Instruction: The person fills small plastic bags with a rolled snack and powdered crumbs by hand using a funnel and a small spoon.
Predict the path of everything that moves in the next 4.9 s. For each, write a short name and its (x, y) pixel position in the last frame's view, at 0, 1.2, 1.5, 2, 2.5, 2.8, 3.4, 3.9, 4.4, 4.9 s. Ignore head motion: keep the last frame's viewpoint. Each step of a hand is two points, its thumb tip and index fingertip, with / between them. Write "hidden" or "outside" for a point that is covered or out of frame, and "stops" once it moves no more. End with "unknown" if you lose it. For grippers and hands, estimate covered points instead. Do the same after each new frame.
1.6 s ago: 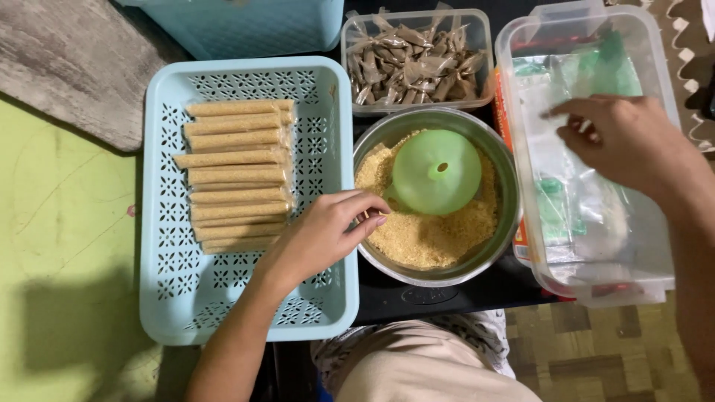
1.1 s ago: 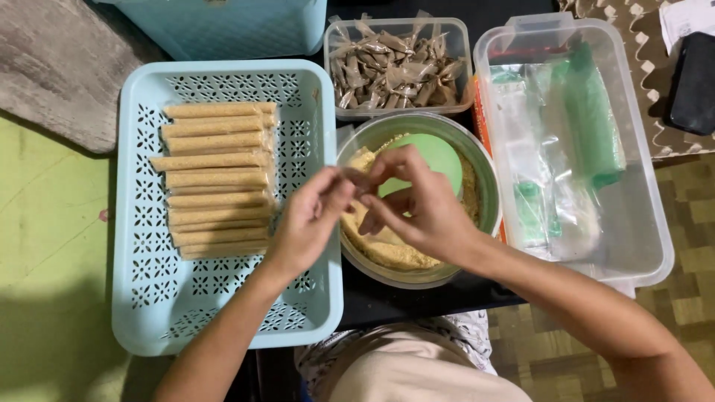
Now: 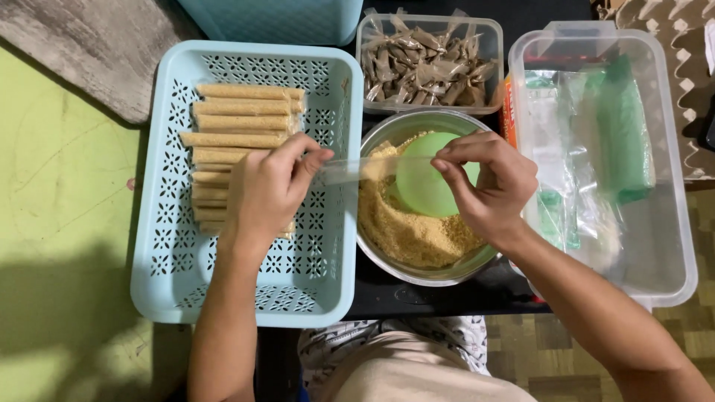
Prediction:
green plastic funnel: (433, 174) (433, 174) (433, 174) (433, 174) (433, 174) (433, 174) (477, 117) (484, 116) (480, 121) (490, 111)
narrow clear plastic bag: (378, 168) (384, 186) (375, 182) (414, 134) (381, 164) (382, 160) (377, 159) (389, 166) (390, 174) (392, 176)
left hand: (331, 153)/(320, 165) (378, 193)/(386, 176) (360, 182)/(366, 174) (376, 173)/(373, 154) (369, 172)/(376, 161) (378, 176)/(377, 161) (378, 177)/(378, 161) (382, 181)/(384, 164) (389, 185)/(391, 174) (388, 187)/(391, 178)
right hand: (435, 156)/(444, 155) (388, 184)/(393, 176) (403, 185)/(424, 130) (489, 126)/(469, 105) (480, 132)/(454, 113) (461, 184)/(439, 160) (468, 147)/(452, 131) (437, 147)/(424, 143) (428, 156)/(430, 166) (418, 158)/(419, 164)

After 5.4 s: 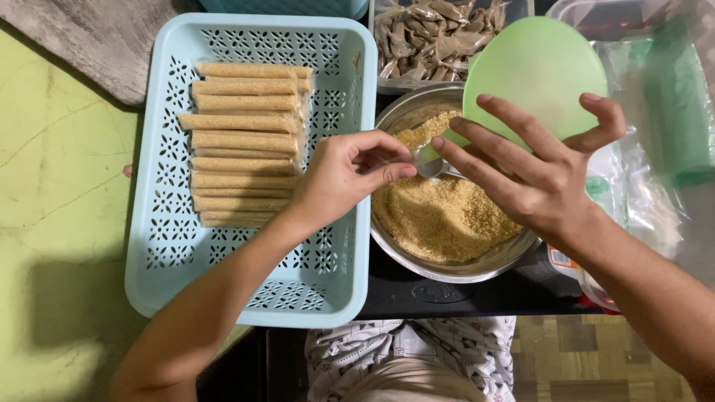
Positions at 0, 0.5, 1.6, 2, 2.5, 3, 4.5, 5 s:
green plastic funnel: (531, 87) (515, 109) (480, 112) (466, 104) (454, 105) (423, 113) (370, 164) (371, 164)
narrow clear plastic bag: (416, 160) (401, 162) (377, 156) (363, 146) (329, 151) (311, 195) hidden hidden
small gray measuring spoon: (445, 169) (445, 169) (445, 169) (445, 169) (445, 169) hidden (448, 166) (464, 159)
left hand: (409, 174)/(412, 162) (412, 172)/(412, 148) (394, 159)/(391, 140) (385, 156)/(384, 120) (350, 140)/(369, 134) (346, 166)/(358, 156) (333, 170)/(340, 166) (330, 170)/(344, 164)
right hand: (443, 140)/(438, 143) (437, 146)/(423, 148) (510, 113)/(518, 75) (484, 147)/(492, 83) (471, 182)/(471, 157) (462, 170)/(445, 183) (460, 167)/(463, 157) (498, 158)/(482, 158)

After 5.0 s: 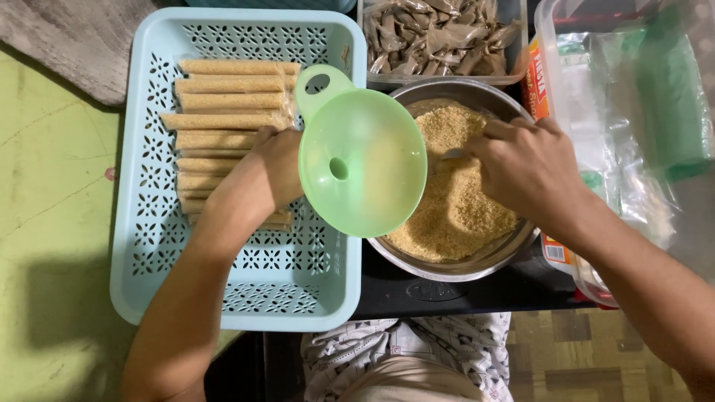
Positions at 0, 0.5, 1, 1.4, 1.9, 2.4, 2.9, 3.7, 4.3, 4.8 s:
green plastic funnel: (362, 162) (362, 160) (363, 154) (365, 148) stops
small gray measuring spoon: (456, 155) (461, 161) (456, 126) (420, 105) (439, 158) (457, 159) (452, 112) (435, 121) (443, 175) (467, 138)
left hand: (320, 168)/(334, 162) (323, 161)/(327, 175) (291, 166)/(308, 183) (293, 173)/(301, 186) (302, 178)/(318, 172) (289, 175)/(307, 190) (291, 176)/(309, 188) (294, 181)/(319, 173) (294, 179)/(321, 172) (291, 178)/(308, 189)
right hand: (491, 153)/(475, 153) (469, 161)/(458, 155) (498, 140)/(471, 129) (467, 115)/(449, 106) (472, 155)/(443, 155) (481, 159)/(463, 161) (501, 128)/(472, 107) (477, 137)/(452, 135) (458, 182)/(439, 176) (508, 141)/(475, 139)

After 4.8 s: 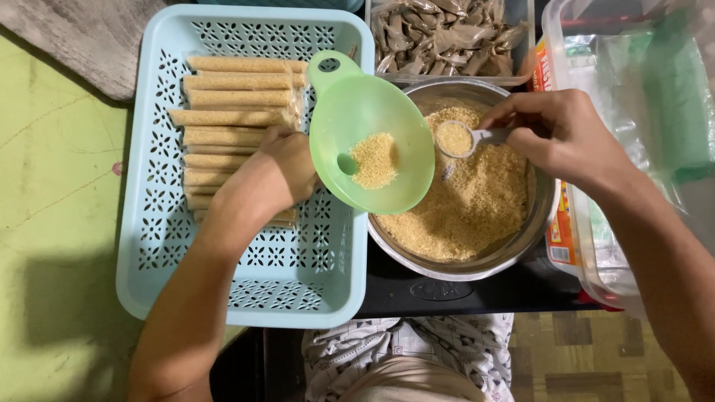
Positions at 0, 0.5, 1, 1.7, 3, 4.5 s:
green plastic funnel: (371, 143) (371, 144) (373, 141) (362, 105) (345, 39) (404, 109)
small gray measuring spoon: (474, 137) (442, 102) (468, 161) hidden (460, 153) (460, 153)
left hand: (296, 175)/(314, 187) (296, 173)/(311, 189) (310, 181)/(317, 187) (317, 160)/(329, 169) (342, 121)/(346, 88) (364, 159)/(384, 125)
right hand: (515, 141)/(482, 138) (486, 110)/(473, 102) (454, 169)/(432, 108) (434, 150)/(441, 27) (363, 180)/(338, 159) (392, 127)/(390, 106)

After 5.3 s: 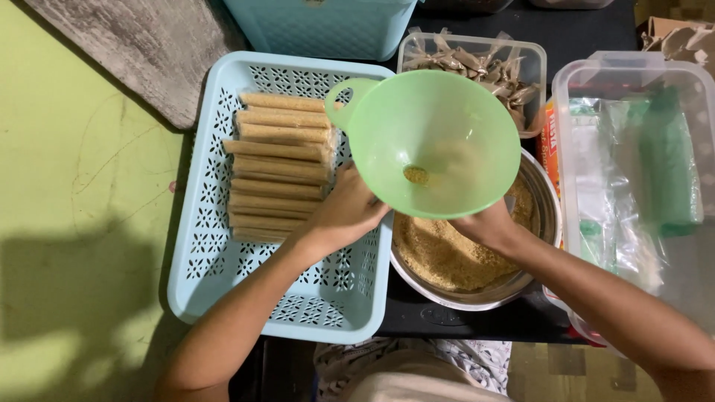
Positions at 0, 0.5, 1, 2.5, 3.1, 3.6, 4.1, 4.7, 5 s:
green plastic funnel: (432, 143) (371, 90) (354, 75) (381, 71) (461, 116) (505, 117) (472, 204) (454, 206) (454, 206)
narrow clear plastic bag: hidden (375, 195) (366, 190) (367, 203) (383, 206) (389, 202) (378, 207) (384, 174) (372, 171)
left hand: (394, 201)/(398, 190) (387, 173)/(386, 148) (375, 169)/(381, 135) (383, 171)/(391, 160) (415, 208)/(415, 185) (417, 209)/(415, 152) (404, 184)/(406, 149) (395, 170)/(390, 147) (394, 193)/(384, 118)
right hand: (422, 189)/(418, 164) (424, 199)/(416, 169) (402, 226)/(376, 195) (414, 212)/(389, 201) (513, 169)/(575, 127) (559, 163)/(567, 141) (523, 184)/(505, 165) (417, 210)/(390, 179) (398, 193)/(371, 169)

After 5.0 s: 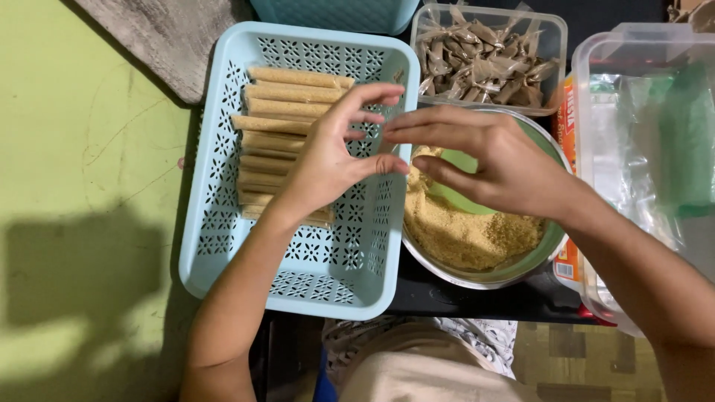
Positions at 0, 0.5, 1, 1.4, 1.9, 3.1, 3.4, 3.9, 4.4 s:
narrow clear plastic bag: (387, 143) (387, 128) (388, 134) (381, 132) (366, 158) (371, 160) (379, 131) (375, 136) (363, 164)
left hand: (408, 166)/(399, 89) (362, 164)/(371, 160) (387, 182)/(387, 148) (377, 165)/(379, 162) (320, 194)/(371, 126) (353, 199)/(359, 150) (382, 190)/(376, 134) (357, 164)/(376, 152) (361, 193)/(351, 181)
right hand: (413, 166)/(386, 141) (438, 133)/(402, 104) (430, 132)/(401, 103) (400, 156)/(375, 132) (386, 185)/(362, 166) (388, 173)/(362, 156) (392, 162)/(367, 147) (412, 163)/(401, 158) (390, 165)/(366, 156)

